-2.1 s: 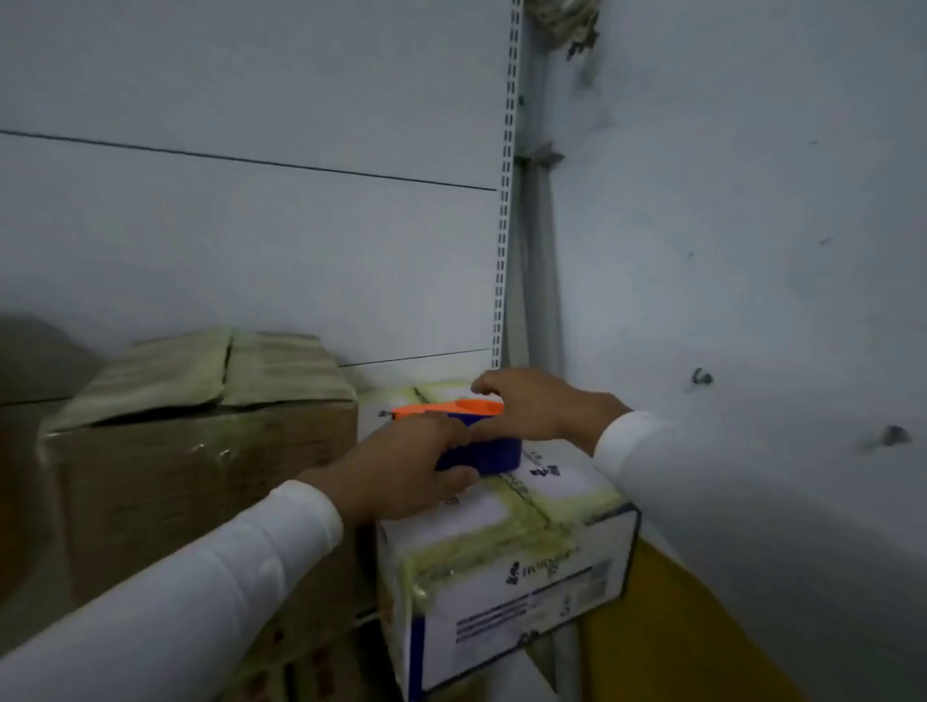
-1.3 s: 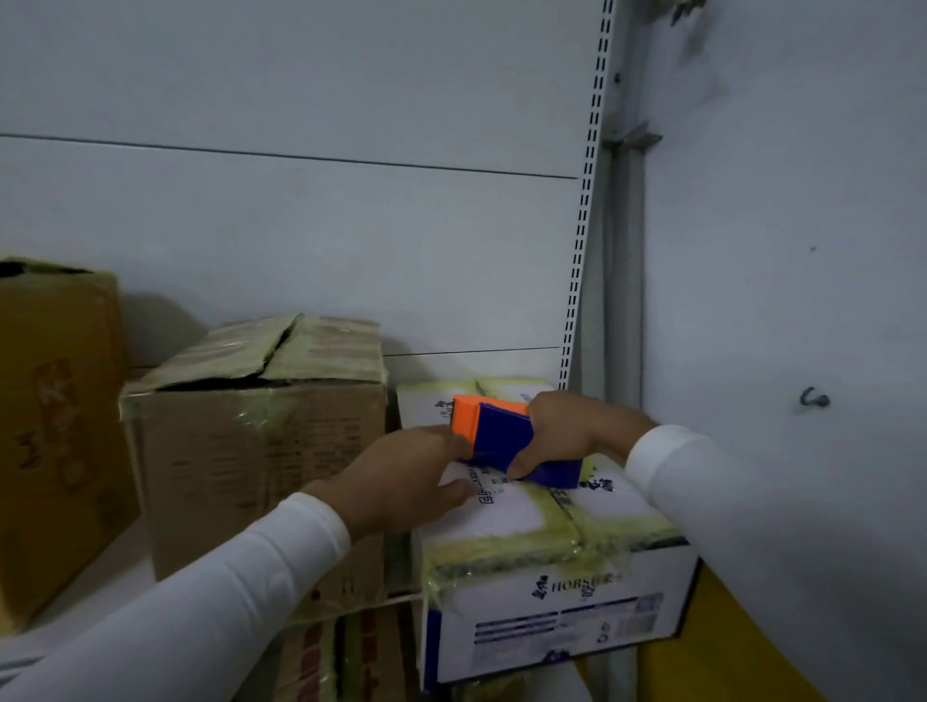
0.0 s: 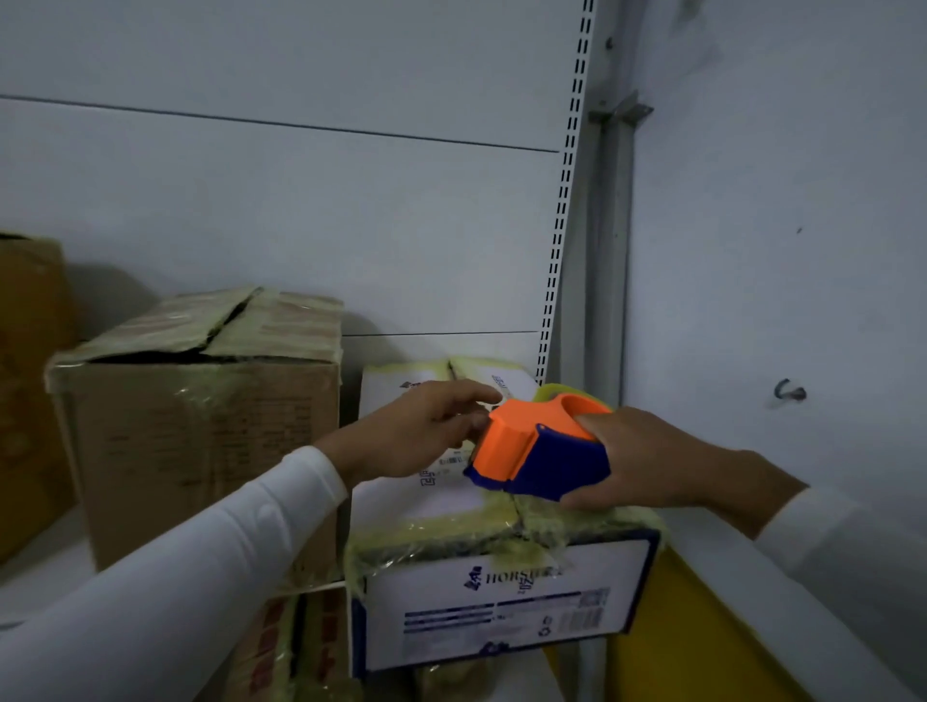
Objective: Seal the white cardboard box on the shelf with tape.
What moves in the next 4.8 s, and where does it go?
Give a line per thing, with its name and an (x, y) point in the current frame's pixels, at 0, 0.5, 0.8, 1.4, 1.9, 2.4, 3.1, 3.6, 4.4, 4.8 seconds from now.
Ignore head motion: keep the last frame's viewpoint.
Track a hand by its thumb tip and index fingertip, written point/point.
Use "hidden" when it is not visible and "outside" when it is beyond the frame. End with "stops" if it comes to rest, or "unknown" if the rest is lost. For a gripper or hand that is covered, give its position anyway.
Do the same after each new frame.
blue and orange tape dispenser: (545, 447) (551, 454) (575, 455) (527, 486) (526, 498) (525, 497) (525, 494) (555, 490) (549, 481) (565, 462)
left hand: (478, 413)/(502, 402) (464, 416)/(480, 416) (482, 433)/(500, 429) (484, 447)/(505, 397) (489, 456)/(503, 437) (473, 461)/(484, 480) (467, 468)/(485, 470) (449, 438)/(458, 460) (436, 433)/(458, 430) (435, 443)/(458, 443)
right hand: (557, 506)/(556, 450) (562, 508)/(570, 480) (575, 508)/(598, 484) (541, 575)/(549, 485) (529, 576)/(537, 479) (531, 575)/(542, 487) (538, 578)/(549, 493) (561, 538)/(559, 488) (551, 506)/(560, 498) (561, 483)/(575, 483)

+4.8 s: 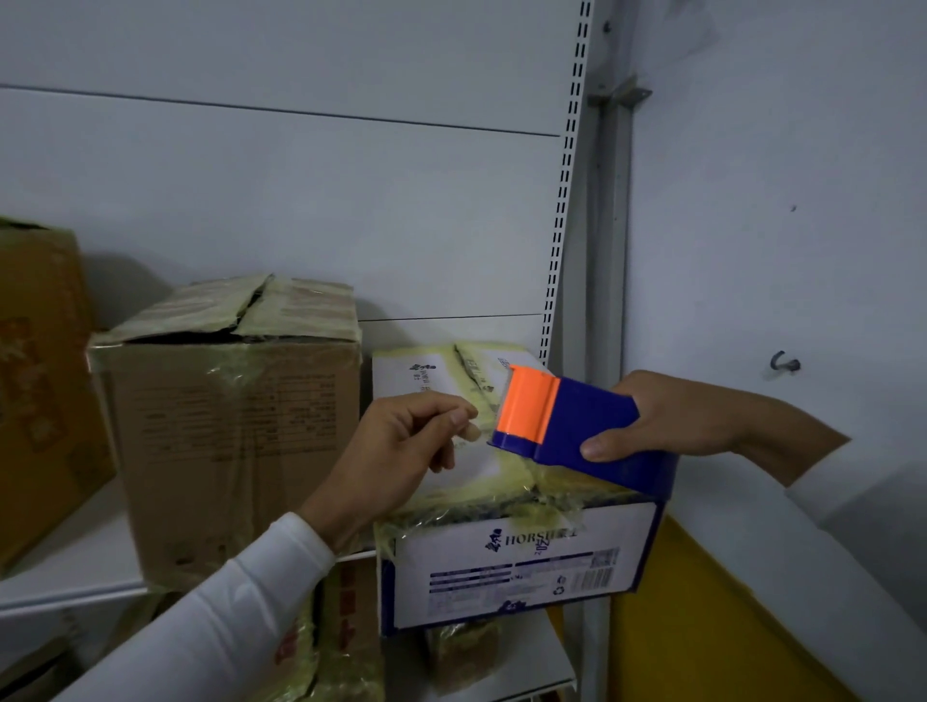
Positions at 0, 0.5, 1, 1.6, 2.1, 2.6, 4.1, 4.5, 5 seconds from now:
blue and orange tape dispenser: (579, 427) (589, 438) (624, 440) (630, 427) (650, 421) (637, 406) (528, 395) hidden hidden
left hand: (456, 414)/(477, 413) (453, 381)/(473, 389) (432, 372)/(449, 387) (440, 351)/(454, 364) (469, 303)/(477, 314) (486, 275)/(486, 284) (443, 334)/(448, 340) (452, 343)/(451, 348) unknown
right hand: (576, 446)/(589, 447) (586, 448)/(599, 456) (616, 454)/(645, 465) (609, 431)/(631, 449) (624, 413)/(642, 446) (609, 375)/(619, 421) (433, 488)/(431, 515) unknown

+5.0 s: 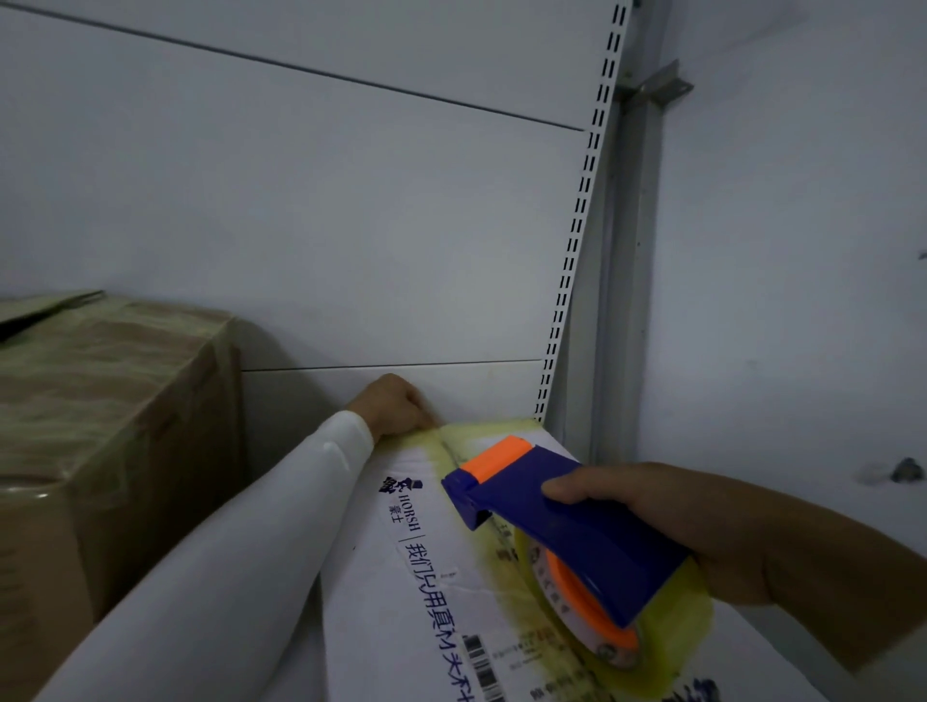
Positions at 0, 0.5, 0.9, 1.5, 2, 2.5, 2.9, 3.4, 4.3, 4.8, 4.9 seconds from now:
blue and orange tape dispenser: hidden hidden (580, 555) (633, 637) (629, 641) (630, 647) outside (667, 622) outside outside outside
white cardboard box: (514, 596) (514, 596) (514, 596) (514, 596) (514, 596) (514, 596) (514, 596) (520, 617) (497, 652) (491, 664) (491, 664)

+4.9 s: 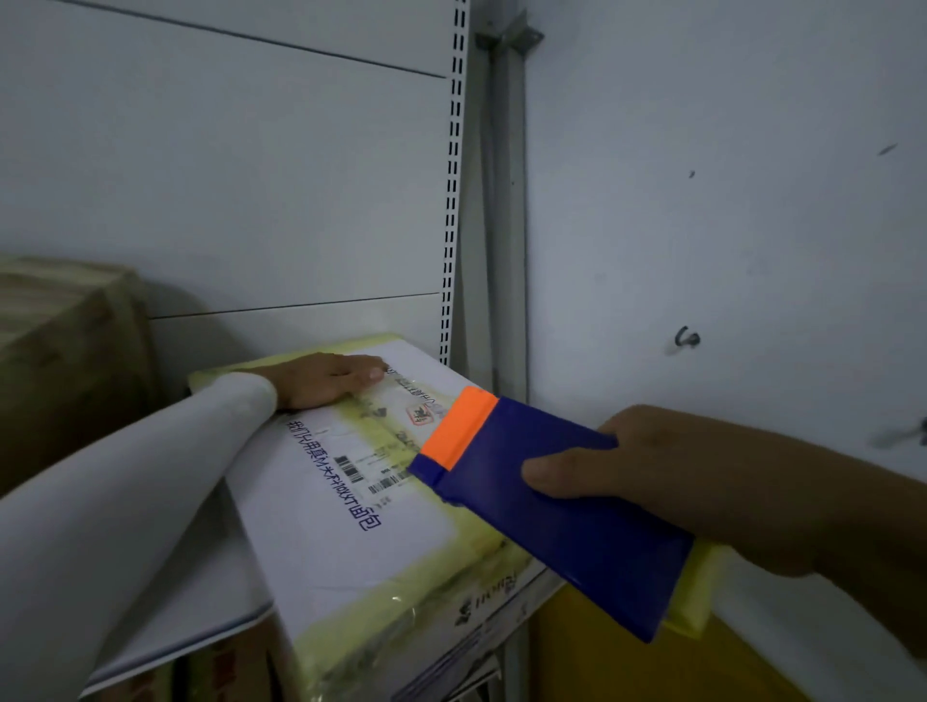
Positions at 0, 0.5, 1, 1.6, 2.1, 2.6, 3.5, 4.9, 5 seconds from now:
blue and orange tape dispenser: (565, 507) (582, 559) (582, 559) (570, 554) (571, 589) outside outside outside outside
white cardboard box: (388, 507) (388, 507) (388, 507) (388, 507) (388, 507) (388, 507) (421, 508) (417, 518) (413, 521)
left hand: (382, 367)/(389, 363) (394, 383)/(389, 365) (421, 408)/(428, 380) (451, 443)/(451, 416) (443, 454)/(460, 440) (448, 460)/(458, 435) (493, 581)/(498, 516) (432, 587)/(466, 485) (426, 587)/(465, 489)
right hand: (523, 470)/(543, 527) (551, 514)/(553, 572) (549, 516)/(549, 569) (544, 515)/(536, 538) (541, 539)/(538, 568) (589, 686)/outside outside (546, 697)/(572, 665) outside

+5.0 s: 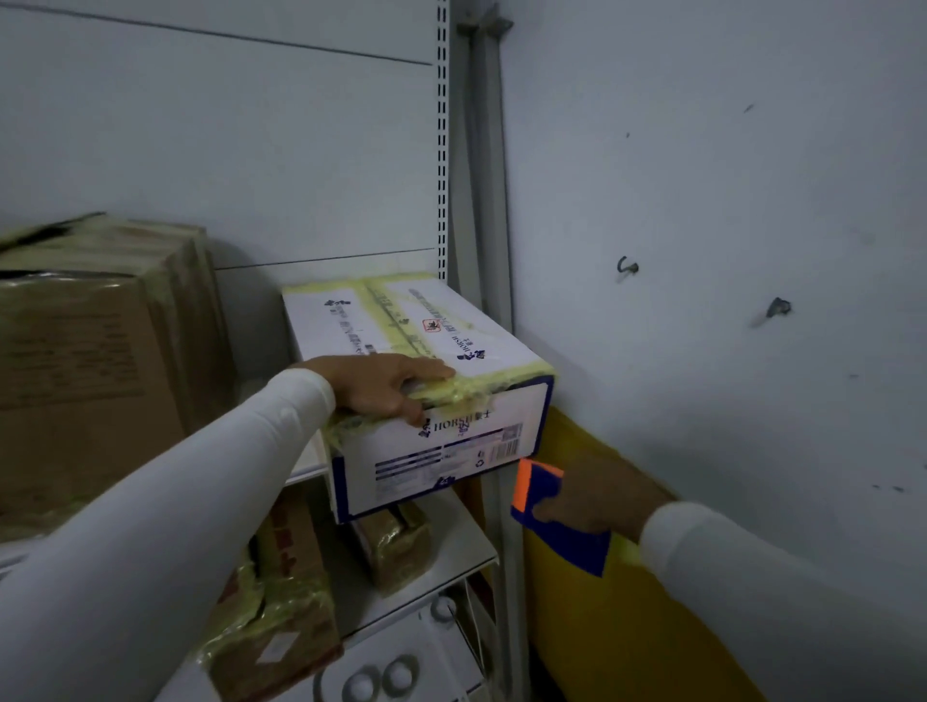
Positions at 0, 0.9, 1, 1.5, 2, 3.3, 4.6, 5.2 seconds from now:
blue and orange tape dispenser: (565, 518) (606, 463) (597, 464) (519, 477) (462, 480) (525, 386) (514, 398) (566, 387)
white cardboard box: (420, 391) (415, 399) (411, 394) (411, 394) (411, 394) (411, 394) (411, 394) (394, 397)
left hand: (430, 420)/(455, 367) (460, 422)/(446, 368) (454, 426)/(438, 359) (403, 436)/(422, 420) (363, 439)/(379, 443) (275, 431)/(283, 443) (295, 434)/(304, 401) (307, 426)/(295, 402)
right hand: (531, 505)/(566, 509) (598, 466)/(627, 486) (590, 468)/(610, 483) (528, 493)/(512, 487) (465, 502)/(464, 495) (508, 396)/(530, 402) (497, 401)/(512, 410) (548, 388)/(574, 398)

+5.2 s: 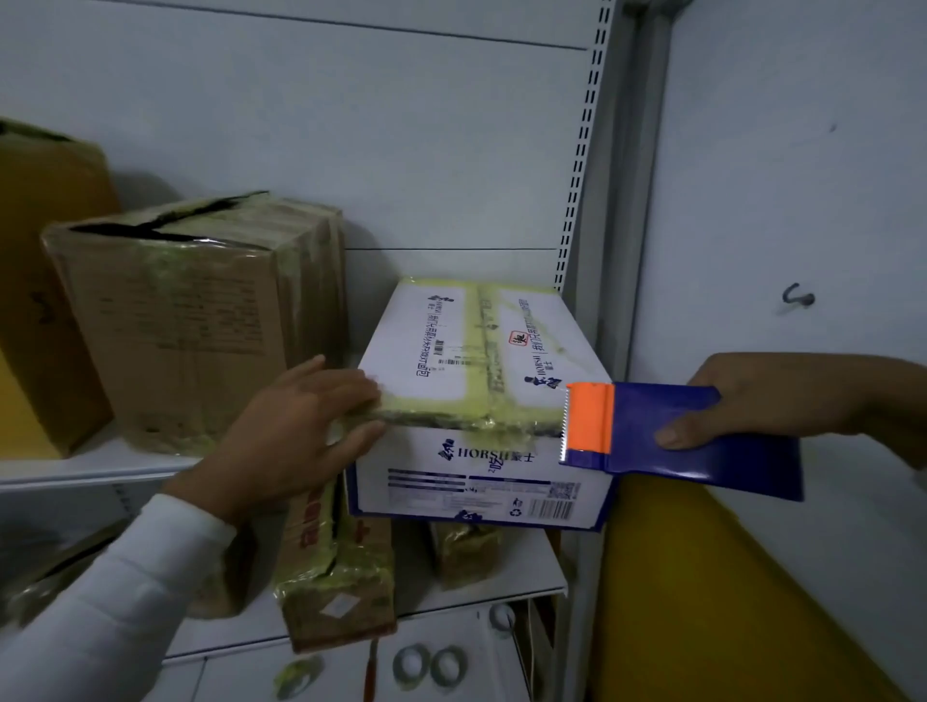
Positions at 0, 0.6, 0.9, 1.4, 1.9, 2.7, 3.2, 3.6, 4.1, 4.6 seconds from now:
blue and orange tape dispenser: (681, 437) (754, 457) (727, 470) (756, 480) (717, 483) (733, 458) (747, 438) (676, 427) (706, 466) (844, 471)
white cardboard box: (478, 402) (472, 408) (470, 407) (459, 409) (458, 406) (453, 405) (456, 414) (484, 411) (485, 390) (521, 410)
left hand: (383, 417)/(381, 389) (450, 435)/(457, 400) (474, 439)/(463, 394) (574, 443)/(568, 418) (582, 454)/(578, 419) (652, 445)/(586, 397) (613, 452)/(594, 418) (462, 470)/(493, 420) (523, 404)/(511, 340) (507, 417)/(522, 370)
right hand: (656, 434)/(690, 453) (734, 459)/(771, 478) (709, 479)/(756, 494) (748, 492)/(786, 507) (684, 484)/(728, 476) (715, 453)/(730, 473) (746, 442)/(742, 463) (671, 428)/(669, 448) (696, 471)/(708, 489) (820, 481)/(836, 504)

